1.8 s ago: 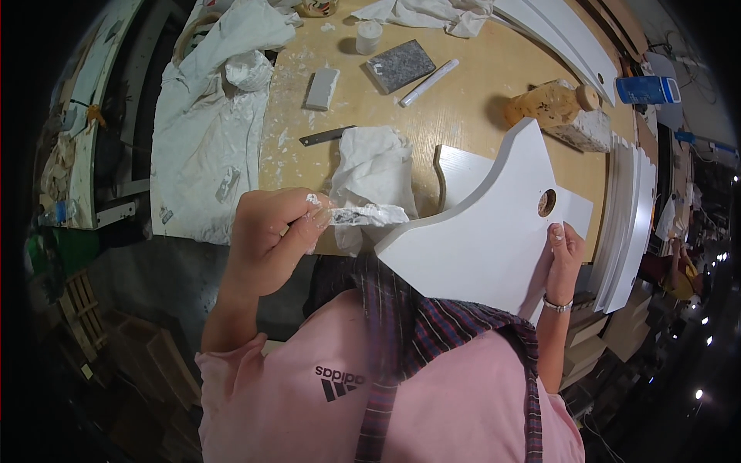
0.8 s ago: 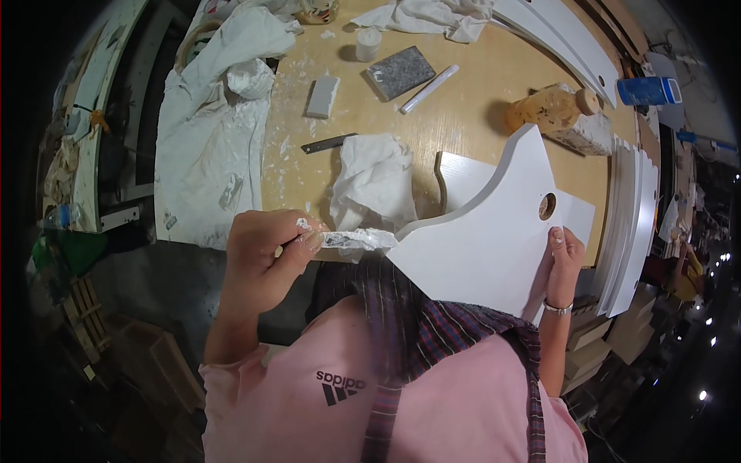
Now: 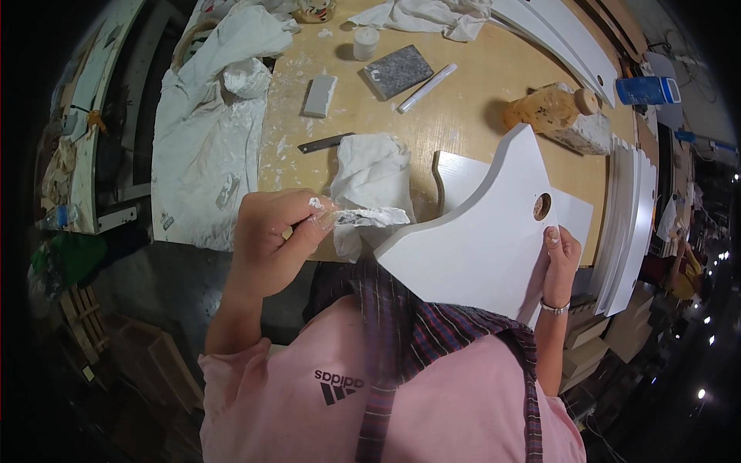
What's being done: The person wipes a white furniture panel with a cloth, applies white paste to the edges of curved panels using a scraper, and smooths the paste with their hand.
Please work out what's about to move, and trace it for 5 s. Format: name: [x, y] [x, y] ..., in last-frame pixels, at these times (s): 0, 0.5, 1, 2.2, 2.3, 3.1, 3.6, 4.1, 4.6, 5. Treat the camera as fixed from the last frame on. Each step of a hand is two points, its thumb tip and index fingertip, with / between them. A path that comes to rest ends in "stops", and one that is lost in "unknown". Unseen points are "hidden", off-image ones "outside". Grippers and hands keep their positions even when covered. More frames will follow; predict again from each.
curved white panel with round hole: [483, 245] [484, 245] [486, 245] [485, 245] [485, 246] [493, 248] [505, 245] [495, 236] [491, 248] [559, 271]
paste-covered scraper: [361, 216] [337, 240] [344, 230] [327, 236] [329, 240] [278, 131] hidden hidden hidden hidden
crumpled white wiping cloth: [370, 182] [370, 182] [370, 182] [370, 182] [370, 182] [370, 182] [370, 182] [372, 157] [490, 134] [419, 166]
left hand: [326, 221]/[334, 216] [308, 242]/[328, 218] [312, 234]/[333, 208] [301, 244]/[318, 223] [300, 241]/[318, 219] [257, 149]/[264, 128] [328, 154]/[332, 117] [374, 192]/[397, 180] [470, 200]/[524, 217] [384, 158]/[407, 162]
right hand: [551, 225]/[546, 245] [549, 223]/[547, 246] [552, 224]/[550, 246] [550, 224]/[547, 246] [550, 224]/[548, 247] [554, 227]/[550, 249] [566, 232]/[560, 254] [565, 230]/[561, 256] [563, 244]/[567, 266] [612, 305]/[597, 310]

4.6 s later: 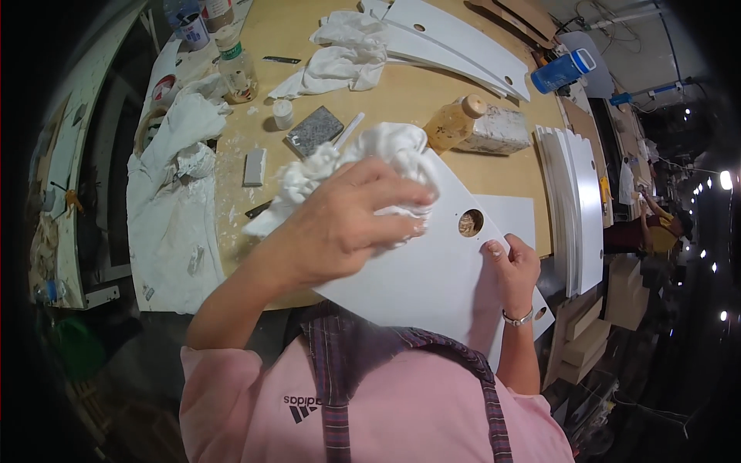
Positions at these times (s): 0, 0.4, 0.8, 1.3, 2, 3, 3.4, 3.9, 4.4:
curved white panel with round hole: [423, 264] [489, 265] [594, 249] [578, 200] [581, 207] [478, 246] [421, 260] [435, 259] [427, 260]
crumpled white wiping cloth: [365, 168] [341, 210] [351, 211] [373, 231] [421, 211] [405, 180] stops
dark flat metal blade: [258, 210] [258, 210] [258, 210] [258, 210] [258, 210] [258, 210] [258, 210] [275, 216] [368, 299]
left hand: [360, 224]/[406, 223] [308, 211]/[326, 209] [321, 219]/[341, 217] [388, 252]/[400, 242] [448, 202]/[448, 189] [403, 252]/[397, 234] [347, 285]/[342, 282] [270, 221]/[267, 216] [356, 295]/[358, 293]
right hand: [486, 240]/[503, 260] [555, 278]/[548, 289] [635, 237]/[627, 255] [604, 177]/[605, 191] [609, 193]/[605, 206] [526, 218]/[524, 230] [465, 226]/[477, 225] [430, 228]/[451, 224] [420, 220]/[431, 212]

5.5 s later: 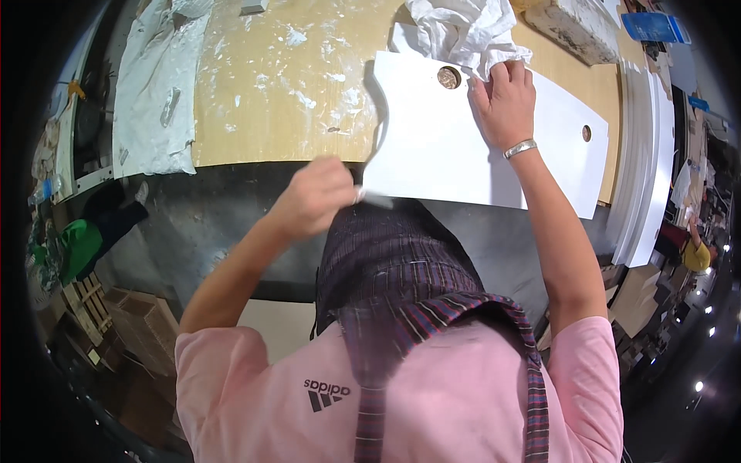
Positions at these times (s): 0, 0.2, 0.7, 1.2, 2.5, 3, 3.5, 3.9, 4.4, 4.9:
dark flat metal blade: [370, 199] [335, 167] [321, 119] stops
small folded gray-white sandpaper: [170, 106] [170, 106] [167, 95] [305, 142] [353, 166] [349, 165] [353, 172] [353, 209] [354, 168] [168, 118]
left hand: [354, 196]/[356, 195] [331, 160]/[338, 155] [177, 92]/[172, 81] [314, 154]/[310, 136] [349, 169]/[349, 160] [352, 163]/[352, 148] [350, 178]/[352, 163] [346, 216]/[348, 205] [353, 169]/[355, 153] [184, 114]/[182, 103]

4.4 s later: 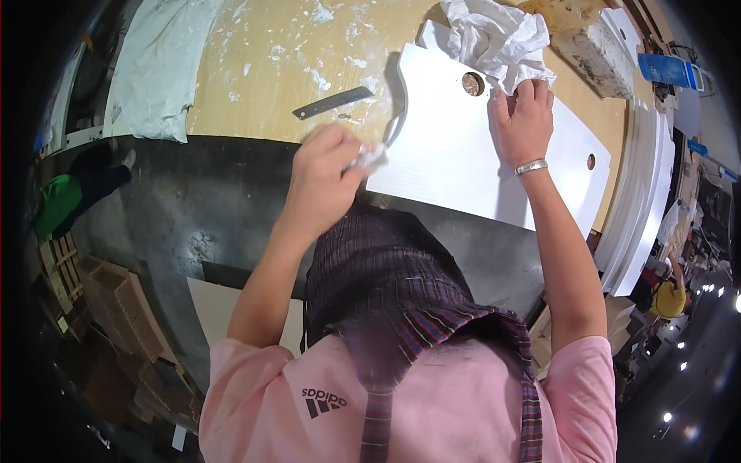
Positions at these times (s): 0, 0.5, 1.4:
curved white panel with round hole: [477, 148] [477, 148] [524, 129]
small folded gray-white sandpaper: [369, 157] [173, 66] [163, 43]
left hand: [361, 161]/[366, 145] [191, 72]/[191, 59] [340, 95]/[339, 87]
right hand: [495, 95]/[515, 95] [499, 98]/[517, 99] [582, 90]/[588, 123]

